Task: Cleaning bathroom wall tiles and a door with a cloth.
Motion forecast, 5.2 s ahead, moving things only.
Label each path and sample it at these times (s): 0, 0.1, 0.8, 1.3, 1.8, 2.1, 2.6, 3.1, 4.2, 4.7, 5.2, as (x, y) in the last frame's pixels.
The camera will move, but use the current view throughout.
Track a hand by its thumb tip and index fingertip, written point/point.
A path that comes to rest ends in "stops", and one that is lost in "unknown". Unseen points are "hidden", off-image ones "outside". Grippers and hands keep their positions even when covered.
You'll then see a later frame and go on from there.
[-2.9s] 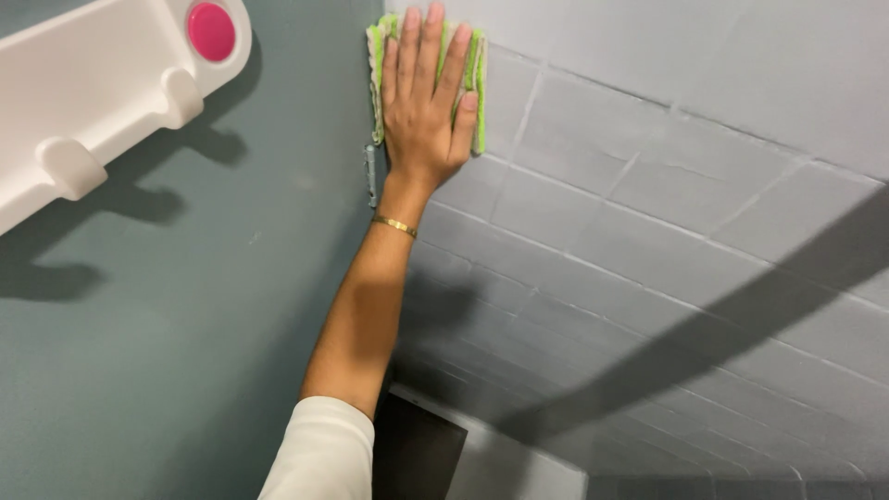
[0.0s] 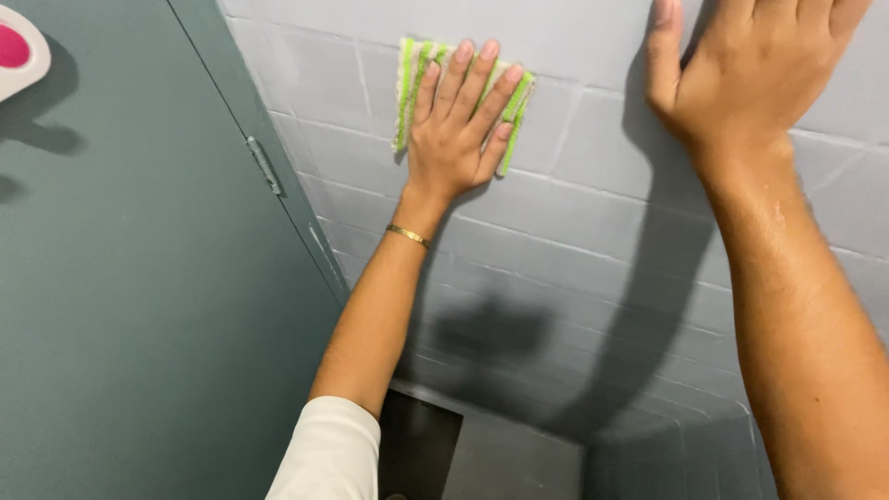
green and white striped cloth: (460, 106) (457, 105) (429, 82) (394, 44) (360, 18) outside (578, 25) (676, 17) outside outside outside
left hand: (513, 118)/(519, 69) (509, 116)/(514, 66) (484, 93)/(486, 37) (451, 54)/outside (418, 11)/outside outside (650, 23)/outside (743, 28)/outside outside outside outside

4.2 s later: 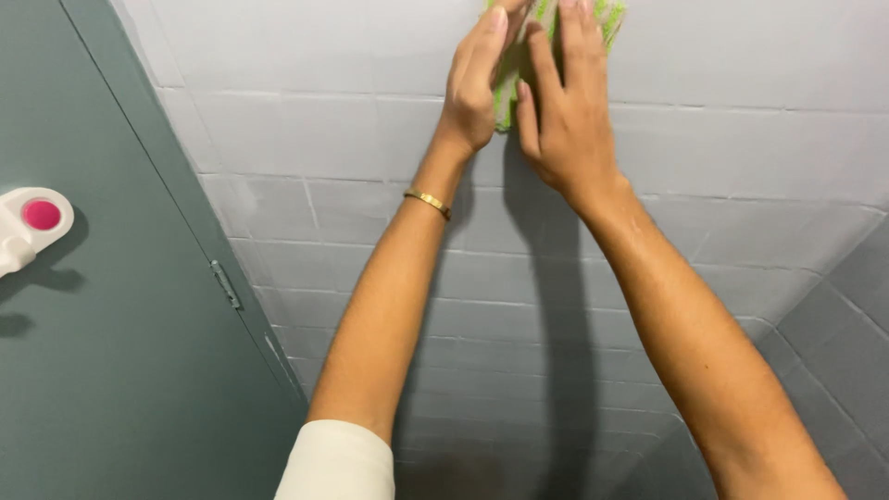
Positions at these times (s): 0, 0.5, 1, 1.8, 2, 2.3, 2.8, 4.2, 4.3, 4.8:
green and white striped cloth: (551, 58) (564, 47) (540, 65) (592, 155) (629, 161) (621, 194) (574, 229) (533, 312) (535, 310) (641, 304)
left hand: (495, 21)/outside (495, 70)/outside (509, 102)/(497, 21) (493, 146)/(485, 86) (500, 161)/(490, 100) (501, 197)/(487, 134) (496, 216)/(482, 163) (568, 243)/(579, 207) (552, 233)/(575, 207) (519, 239)/(550, 215)
right hand: (523, 82)/(529, 28) (515, 52)/outside (461, 73)/(484, 18) (533, 175)/(547, 130) (565, 178)/(590, 135) (562, 207)/(592, 173) (523, 245)/(537, 211) (495, 329)/(494, 305) (503, 331)/(499, 307) (599, 320)/(605, 293)

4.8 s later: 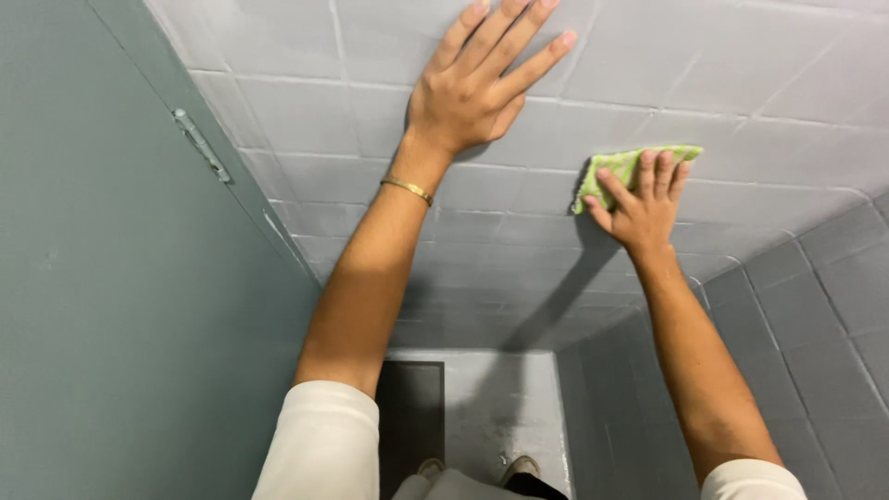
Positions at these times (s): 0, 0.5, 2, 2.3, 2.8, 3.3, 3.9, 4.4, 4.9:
green and white striped cloth: (632, 176) (691, 123) (813, 118) (769, 137) (792, 133) (702, 97) (692, 83) (683, 70) (513, 168)
left hand: (520, 66)/(573, 30) (539, 70)/(588, 42) (418, 74)/(445, 39) (453, 49)/(468, 4) (597, 86)/(631, 45) (639, 91)/(667, 39) (496, 68)/(517, 24) (503, 61)/(524, 15) (472, 73)/(492, 32)
right hand: (581, 191)/(597, 160) (637, 135)/(684, 106) (723, 123)/(795, 88) (688, 141)/(751, 114) (712, 135)/(782, 110) (619, 117)/(671, 74) (615, 99)/(662, 58) (599, 90)/(644, 47) (471, 189)/(470, 154)

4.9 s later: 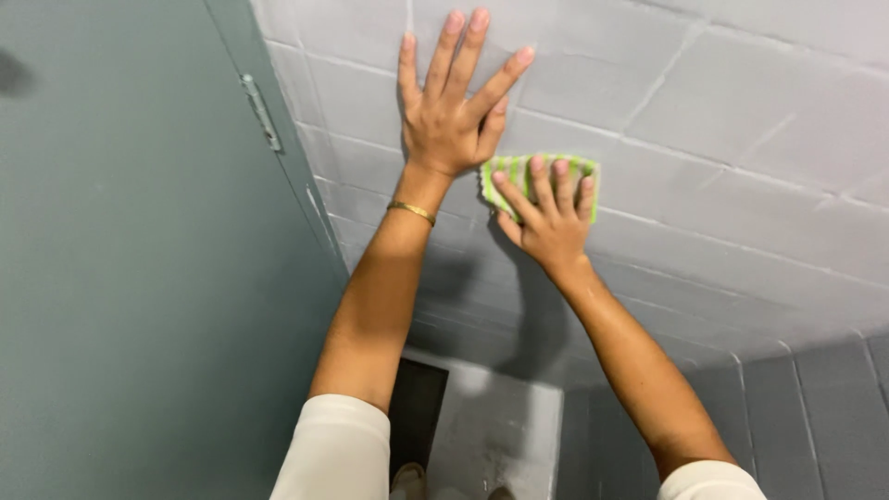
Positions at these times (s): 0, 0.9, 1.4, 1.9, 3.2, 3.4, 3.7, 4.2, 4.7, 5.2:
green and white striped cloth: (540, 189) (531, 165) (548, 213) (634, 176) (747, 220) (791, 235) outside (825, 254) (869, 227) (746, 158)
left hand: (506, 86)/(529, 47) (470, 108)/(479, 85) (471, 104)/(495, 73) (474, 104)/(503, 72) (664, 175)/(705, 149) (663, 182)/(702, 156) (660, 187)/(698, 162) (654, 190)/(688, 164) (661, 198)/(698, 170) (656, 215)/(698, 197)
right hand: (495, 203)/(498, 168) (483, 177)/(483, 148) (516, 224)/(512, 201) (574, 181)/(591, 150) (692, 224)/(711, 195) (728, 234)/(760, 205) (801, 206)/(875, 186) (756, 245)/(808, 225) (789, 217)/(858, 209) (694, 187)/(751, 143)

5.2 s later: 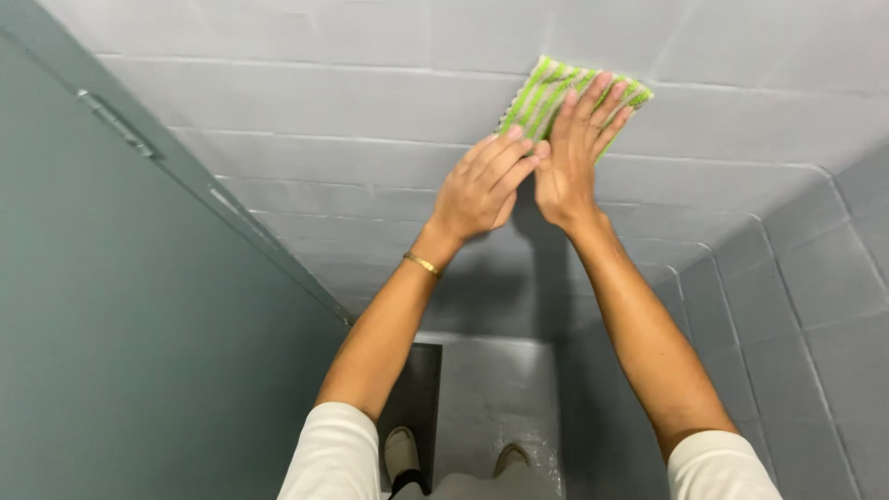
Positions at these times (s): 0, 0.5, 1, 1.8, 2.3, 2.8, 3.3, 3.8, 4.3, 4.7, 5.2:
green and white striped cloth: (572, 107) (448, 95) (361, 102) (201, 38) (168, 52) (233, 160) (255, 225) (316, 132) (323, 167) (288, 167) (328, 63)
left hand: (515, 180)/(537, 156) (466, 140)/(460, 97) (405, 106)/(377, 67) (258, 18)/outside (228, 24)/outside (283, 157)/(235, 123) (290, 217)/(241, 201) (369, 135)/(361, 97) (381, 175)/(378, 151) (351, 163)/(333, 138) (411, 89)/(413, 48)
right hand: (539, 145)/(570, 93) (486, 133)/(469, 87) (428, 102)/(416, 59) (376, 72)/(354, 36) (365, 62)/(352, 10) (360, 46)/outside (336, 83)/(339, 28) (400, 99)/(382, 58) (427, 113)/(423, 68) (425, 109)/(424, 67) (418, 118)/(455, 68)

